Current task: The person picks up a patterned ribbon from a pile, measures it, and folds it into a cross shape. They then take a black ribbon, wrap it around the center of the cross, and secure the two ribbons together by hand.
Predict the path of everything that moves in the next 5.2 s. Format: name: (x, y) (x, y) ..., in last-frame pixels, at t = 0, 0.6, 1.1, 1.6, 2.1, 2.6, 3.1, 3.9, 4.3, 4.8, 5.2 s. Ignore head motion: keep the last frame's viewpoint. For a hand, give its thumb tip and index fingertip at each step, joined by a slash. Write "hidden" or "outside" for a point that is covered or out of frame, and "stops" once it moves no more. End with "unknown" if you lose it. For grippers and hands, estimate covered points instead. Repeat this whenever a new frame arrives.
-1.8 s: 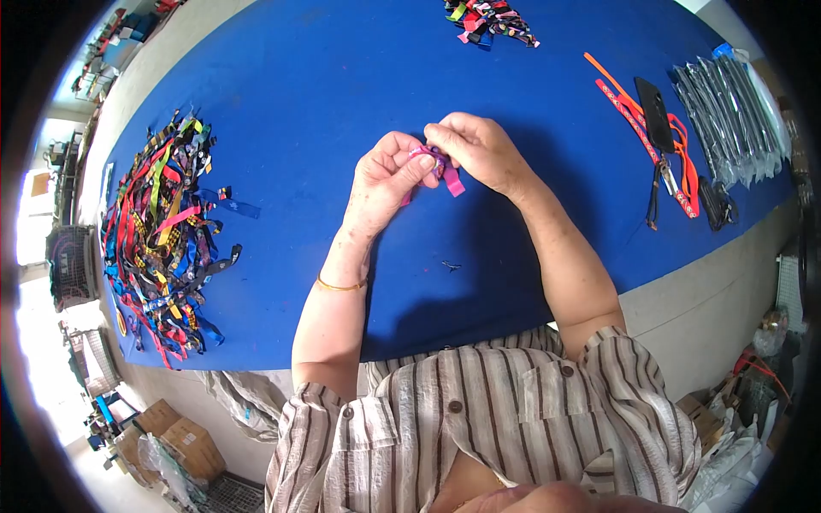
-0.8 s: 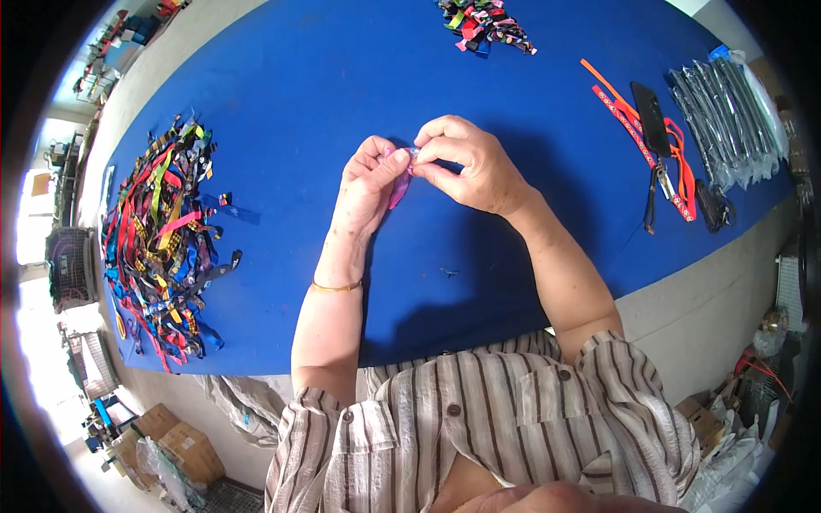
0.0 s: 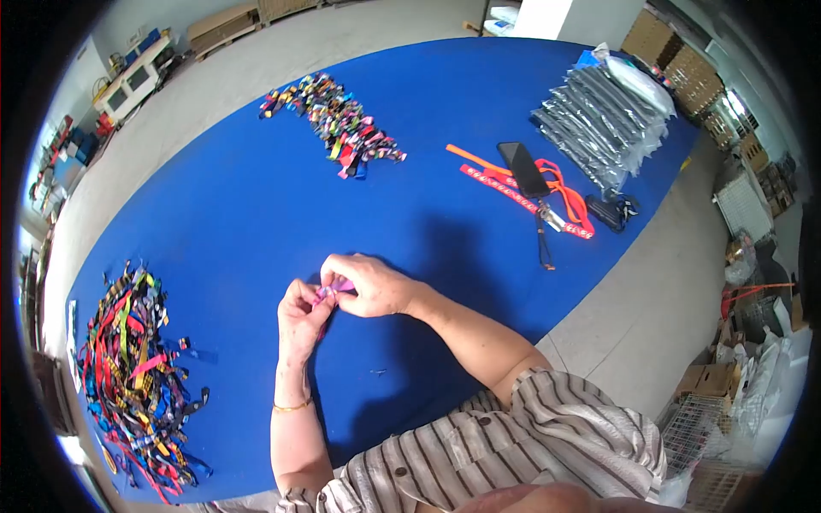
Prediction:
pink patterned ribbon: (330, 291) (332, 288) (331, 287) (320, 288) (328, 289) (333, 283) (324, 269) (316, 286) (320, 282) stops
left hand: (331, 296)/(315, 303) (334, 300)/(323, 304) (330, 298)/(323, 300) (326, 292)/(318, 296) (330, 295)/(327, 296) (334, 292)/(327, 292) (322, 288)/(321, 272) (325, 287)/(321, 275) (318, 287)/(318, 281) (322, 290)/(326, 287) (323, 289)/(327, 286)
right hand: (339, 295)/(333, 281) (339, 295)/(335, 275) (333, 292)/(333, 276) (324, 283)/(327, 287) (329, 280)/(332, 287) (333, 263)/(334, 269) (335, 254)/(336, 255) (325, 269)/(325, 269) (330, 269)/(325, 269) (329, 275)/(327, 277) (333, 268)/(331, 264)

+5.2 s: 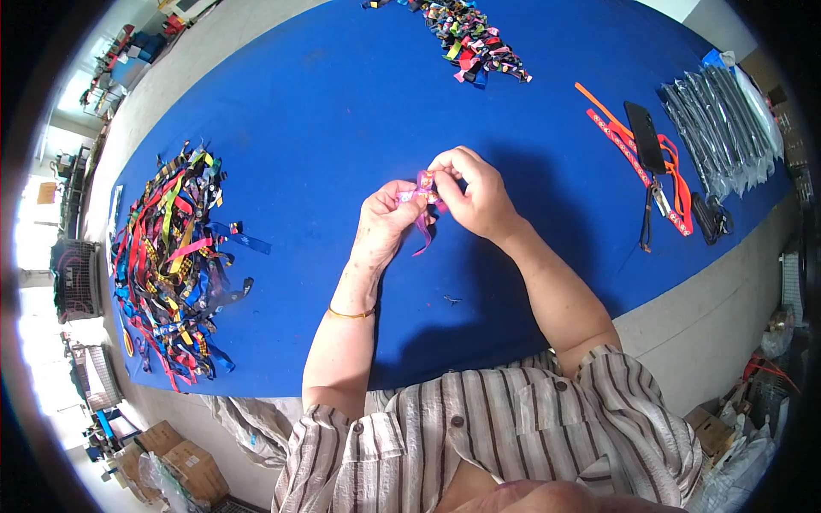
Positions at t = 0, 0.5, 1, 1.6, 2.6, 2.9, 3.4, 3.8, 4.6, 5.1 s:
pink patterned ribbon: (422, 192) (416, 191) (419, 183) (421, 183) (417, 185) (426, 175) (417, 181) (421, 187) (437, 200) (431, 199)
left hand: (421, 195)/(425, 192) (419, 191)/(423, 189) (394, 180)/(403, 181) (409, 183)/(410, 181) (409, 185)/(401, 185) (403, 182)/(394, 176) (403, 182)/(415, 181) (412, 184)/(423, 183) (436, 205)/(440, 211) (421, 192)/(424, 183)
right hand: (439, 173)/(438, 168) (426, 189)/(426, 186) (432, 169)/(431, 173) (429, 176)/(425, 181) (426, 188)/(424, 185) (435, 170)/(434, 171) (440, 165)/(434, 162) (432, 172)/(431, 176) (429, 176)/(429, 180) (429, 188)/(441, 190)

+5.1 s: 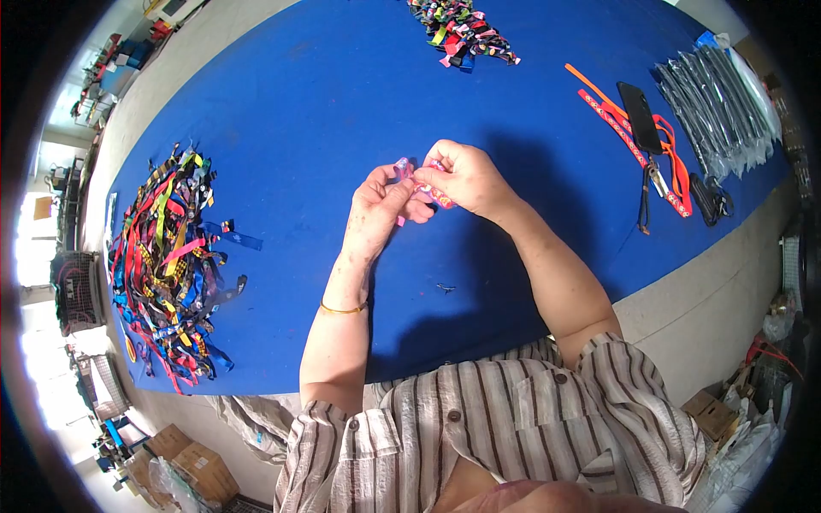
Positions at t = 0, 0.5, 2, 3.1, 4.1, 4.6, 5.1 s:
left hand: (408, 179)/(411, 170) (379, 188)/(377, 180) (436, 221)/(428, 183) (433, 220)/(431, 183) (429, 220)/(431, 185) (406, 214)/(418, 196) (402, 198)/(414, 181)
right hand: (416, 174)/(429, 177) (427, 176)/(451, 172) (413, 157)/(420, 155) (452, 210)/(460, 206) (445, 202)/(436, 184) stops

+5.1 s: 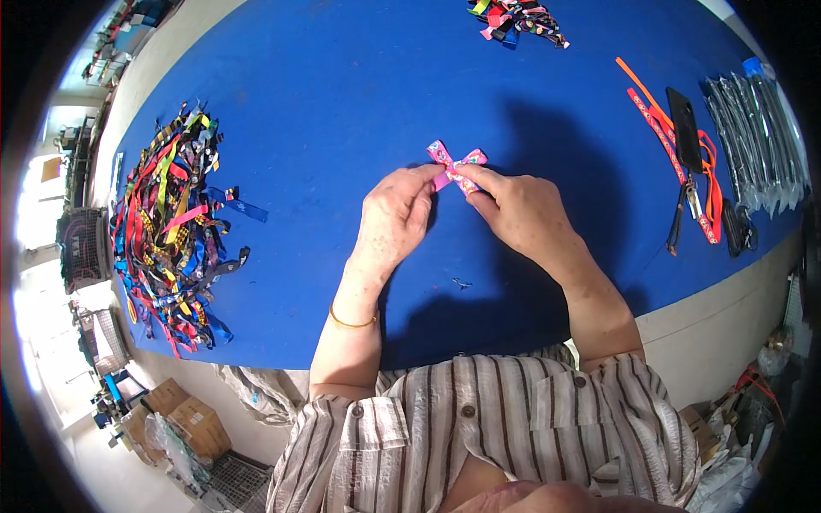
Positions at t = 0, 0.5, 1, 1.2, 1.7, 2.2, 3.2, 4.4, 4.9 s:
left hand: (426, 183)/(441, 166) (432, 204)/(451, 178) (432, 204)/(452, 178) (437, 207)/(453, 175) (447, 206)/(455, 175) (443, 206)/(457, 174) (448, 206)/(457, 176) (373, 169)/(382, 161) (397, 178)/(407, 167)
right hand: (474, 193)/(467, 171) (472, 198)/(465, 171) (483, 196)/(467, 173) (483, 195)/(467, 174) (485, 199)/(471, 171) (488, 198)/(487, 196) (483, 191)/(469, 171) (496, 156)/(500, 155) (484, 161)/(498, 166)

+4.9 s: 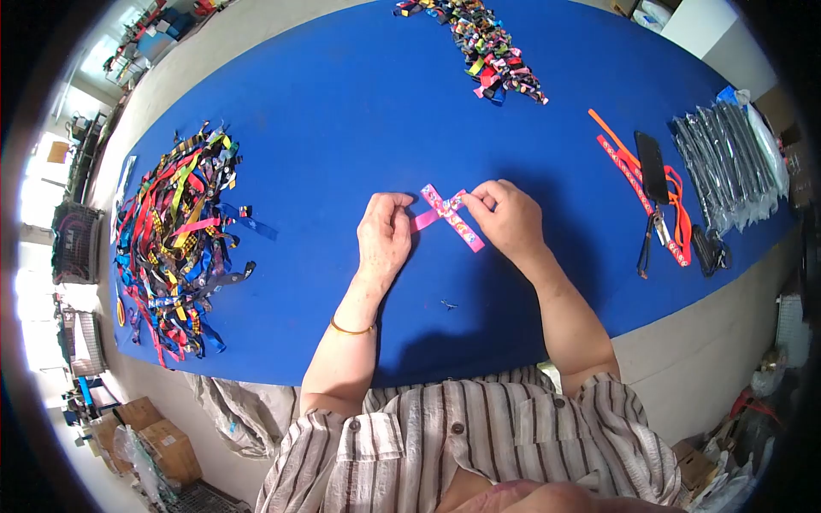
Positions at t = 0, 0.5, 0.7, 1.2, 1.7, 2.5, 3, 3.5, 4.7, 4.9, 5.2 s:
pink patterned ribbon: (448, 209) (455, 196) (472, 184) stops
left hand: (398, 208)/(406, 200) (396, 208)/(404, 200) (397, 209)/(404, 201) (396, 209)/(404, 201) (394, 210)/(401, 200) (394, 211)/(401, 202) (388, 206)/(394, 197) (253, 223)/(242, 214) (249, 238)/(240, 232) (240, 244)/(224, 236) (233, 248)/(226, 245)
right hand: (470, 197)/(481, 202) (480, 182)/(487, 186) (495, 173)/(502, 179) (497, 170)/(506, 174) (437, 225)/(448, 226) (428, 241)/(441, 239) stops

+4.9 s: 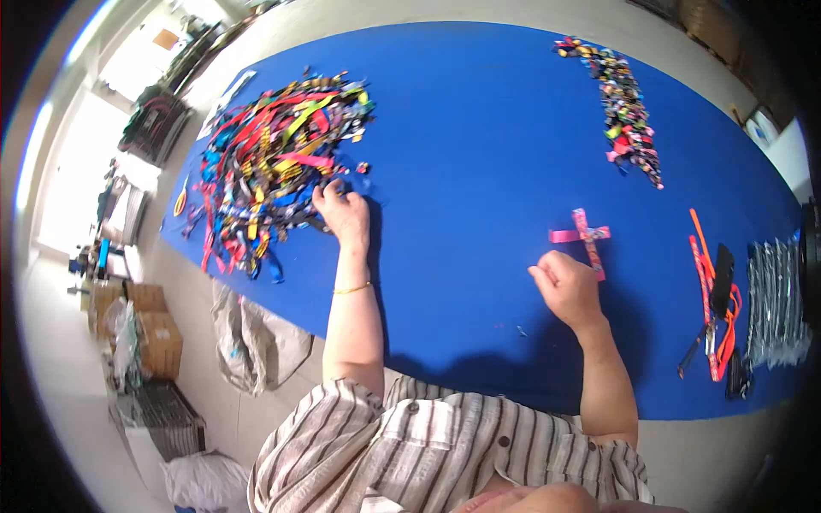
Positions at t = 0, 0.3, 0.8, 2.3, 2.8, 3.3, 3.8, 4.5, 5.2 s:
purple patterned ribbon with black backing: hidden hidden (337, 198) (524, 277) (534, 248) (542, 277) (545, 269) (556, 248) (546, 243)
left hand: (347, 195)/(334, 181) (337, 196)/(329, 190) (346, 196)/(340, 196) (480, 268)/(475, 270) (423, 227)/(419, 238) (522, 304)/(535, 265) (515, 228)/(531, 227) (539, 231)/(547, 235) (539, 243)/(538, 247)
right hand: (535, 270)/(550, 274) (534, 268)/(547, 273) (535, 269)/(548, 273) (561, 285)/(563, 298) (621, 250)/(619, 270) (566, 285)/(551, 288) (594, 310)/(570, 299) (570, 237)/(564, 249) (552, 248)/(547, 227)

